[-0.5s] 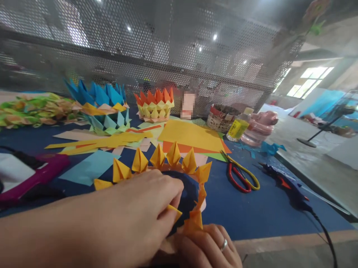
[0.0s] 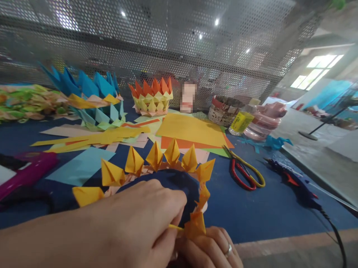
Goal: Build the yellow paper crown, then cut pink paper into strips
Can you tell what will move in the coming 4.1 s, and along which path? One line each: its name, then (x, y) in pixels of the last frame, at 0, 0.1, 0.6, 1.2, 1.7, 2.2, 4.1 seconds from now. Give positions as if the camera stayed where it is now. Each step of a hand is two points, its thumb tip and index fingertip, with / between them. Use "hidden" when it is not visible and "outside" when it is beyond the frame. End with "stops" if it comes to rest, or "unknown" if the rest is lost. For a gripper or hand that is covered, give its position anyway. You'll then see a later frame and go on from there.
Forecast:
folded yellow paper point: (175, 227) (173, 230) (168, 223) (162, 223) (162, 227) (164, 225) (175, 218)
left hand: (173, 221)/(163, 239) (175, 224)/(163, 244) (172, 234)/(162, 244) (175, 241)/(160, 254) (181, 255)/(162, 265) (183, 258)/outside unknown

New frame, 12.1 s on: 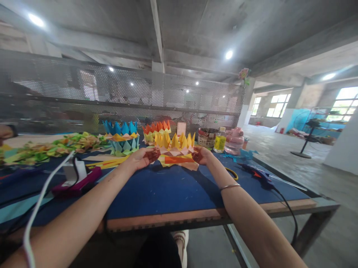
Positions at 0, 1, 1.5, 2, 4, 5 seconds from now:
yellow and pink paper crown: (175, 145) (174, 141) (176, 140) (177, 139) (169, 136) (162, 135)
right hand: (192, 144)/(189, 146) (190, 144)/(187, 146) (191, 142)/(188, 144) (189, 141)/(184, 143) (181, 142)/(178, 143) (180, 140)/(176, 144)

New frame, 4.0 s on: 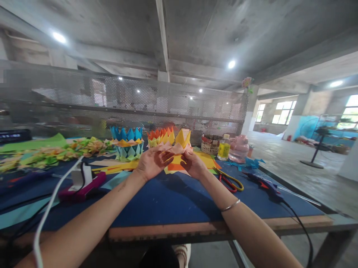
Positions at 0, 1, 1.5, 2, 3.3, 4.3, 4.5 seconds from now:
yellow and pink paper crown: (172, 143) (165, 142) (163, 142) (170, 144) (165, 150) (159, 125) (154, 111)
left hand: (161, 143)/(168, 146) (162, 145)/(166, 145) (167, 149)/(171, 148) (164, 147)/(168, 147) (166, 150)/(169, 149) (152, 127)/(156, 128) (139, 109)/(143, 110)
right hand: (184, 149)/(182, 150) (184, 148)/(180, 152) (175, 154)/(175, 156) (182, 151)/(180, 152) (180, 157)/(178, 161) (170, 131)/(173, 129) (163, 119)/(164, 119)

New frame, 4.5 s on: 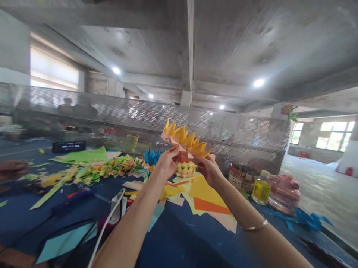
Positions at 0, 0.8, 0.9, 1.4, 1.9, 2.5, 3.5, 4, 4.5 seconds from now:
yellow and pink paper crown: (185, 143) (161, 141) (161, 143) (159, 146) (163, 152) stops
red and yellow scissors: (273, 244) (273, 244) (273, 244) (273, 244) (273, 244) (273, 244) (270, 245) (281, 256) outside
yellow and orange paper sheets: (210, 195) (210, 195) (210, 195) (210, 195) (210, 195) (210, 195) (224, 198) stops
left hand: (173, 143)/(176, 142) (157, 140)/(158, 139) (156, 141)/(157, 141) (157, 144)/(157, 143) (173, 160)/(171, 158) (183, 174)/(181, 172) (208, 207)/(207, 200) (208, 204)/(208, 197) unknown
right hand: (195, 154)/(195, 153) (173, 146)/(173, 146) (172, 148)/(173, 148) (170, 150)/(171, 151) (171, 157)/(171, 158) (180, 167)/(181, 166) (285, 257)/(277, 249) outside/(282, 249) outside/(295, 260)

